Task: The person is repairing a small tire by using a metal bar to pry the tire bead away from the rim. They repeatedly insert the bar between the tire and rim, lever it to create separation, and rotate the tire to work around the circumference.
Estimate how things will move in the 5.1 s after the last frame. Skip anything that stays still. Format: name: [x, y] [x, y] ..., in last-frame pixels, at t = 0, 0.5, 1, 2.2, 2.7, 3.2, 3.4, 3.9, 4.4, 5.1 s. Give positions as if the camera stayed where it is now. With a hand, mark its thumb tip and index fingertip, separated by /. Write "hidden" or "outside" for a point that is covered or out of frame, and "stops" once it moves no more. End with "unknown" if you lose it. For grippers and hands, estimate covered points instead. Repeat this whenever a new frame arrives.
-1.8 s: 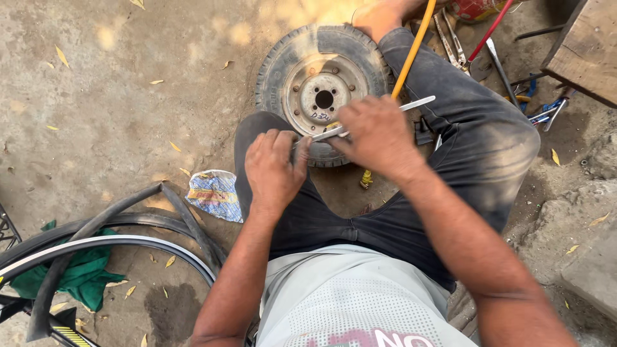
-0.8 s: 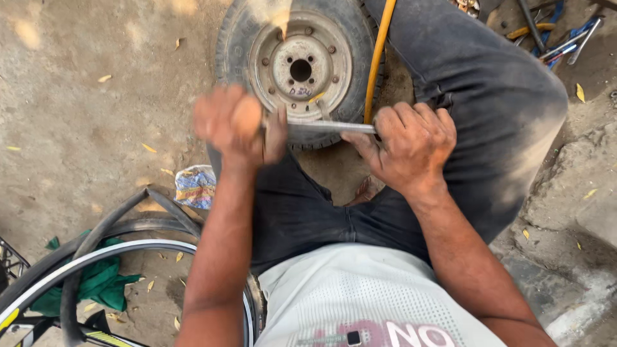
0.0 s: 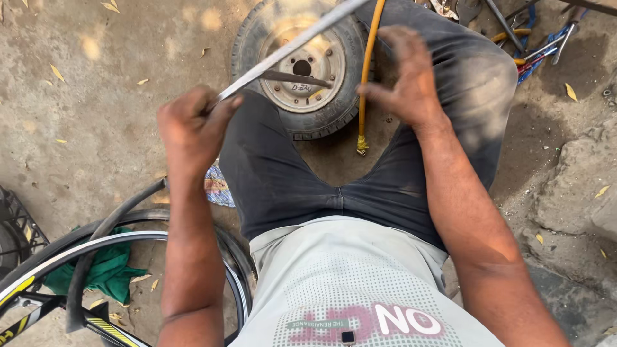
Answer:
dark metal bar: [294, 79] [426, 57] hidden hidden hidden hidden hidden hidden hidden hidden
metal T-handle wrench: hidden hidden [537, 86] [539, 109] stops
left hand: [236, 103]/[214, 118] [180, 108]/[171, 100] [300, 89]/[300, 83] [343, 103]/[342, 95] [331, 98]/[328, 91] [282, 51]/[275, 49] [279, 49]/[274, 49] [278, 48]/[271, 53] [280, 50]/[274, 54] [282, 53]/[275, 58]
right hand: [353, 93]/[387, 28] [401, 50]/[410, 69] [505, 120]/[495, 135] [451, 50]/[455, 46] [426, 43]/[428, 42] [574, 16]/[569, 20] [370, 26]/[381, 20] [319, 88]/[319, 84] [324, 72]/[315, 65] [317, 83]/[317, 74]

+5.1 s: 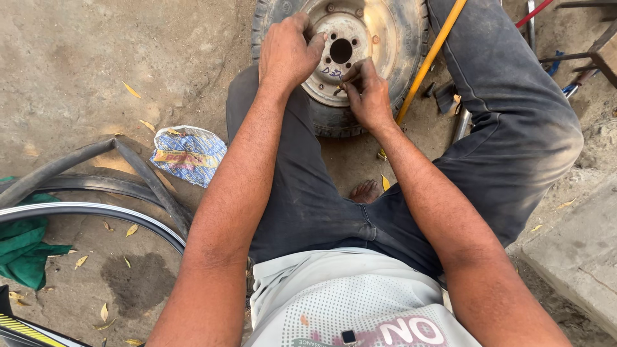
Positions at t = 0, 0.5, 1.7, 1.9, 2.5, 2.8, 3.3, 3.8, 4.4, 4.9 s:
left hand: [322, 37]/[310, 39] [322, 40]/[308, 40] [316, 44]/[304, 45] [316, 45]/[304, 48] [314, 48]/[301, 53] [320, 49]/[306, 52] [318, 46]/[306, 50] [321, 48]/[308, 50] [321, 50]/[307, 55] [322, 69]/[309, 70]
right hand: [346, 82]/[352, 73] [341, 88]/[350, 81] [349, 93]/[345, 77] [338, 97]/[347, 82] [343, 95]/[345, 91] [343, 95]/[348, 89] [339, 92]/[345, 84] [339, 97]/[347, 86] [335, 97]/[345, 93] [474, 52]/[484, 44]

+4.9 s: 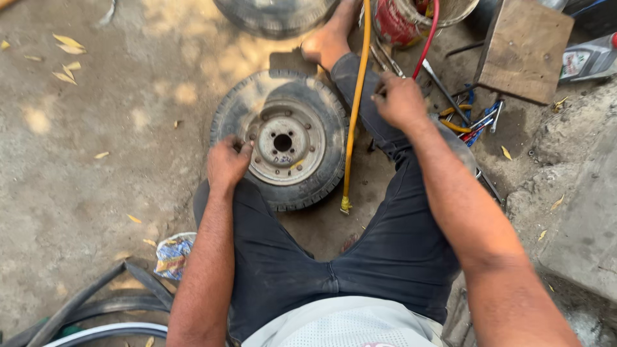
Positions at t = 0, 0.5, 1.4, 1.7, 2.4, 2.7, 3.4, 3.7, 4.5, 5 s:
yellow air hose: [354, 116] [367, 109] [344, 119] [371, 118] [403, 109] [403, 113] [401, 111] [400, 112] [404, 112] [411, 109]
left hand: [249, 143]/[241, 146] [254, 117]/[244, 121] [256, 109]/[246, 111] [256, 112]/[246, 115] [255, 126]/[252, 120] [263, 121]/[253, 113] [266, 118]/[256, 113] [267, 119]/[257, 114] [269, 123]/[260, 117] [298, 137]/[298, 125]
right hand: [368, 99]/[373, 91] [356, 137]/[372, 130] [321, 184]/[311, 178] [334, 201]/[336, 195] [298, 132]/[301, 125] [297, 140]/[299, 131] stops

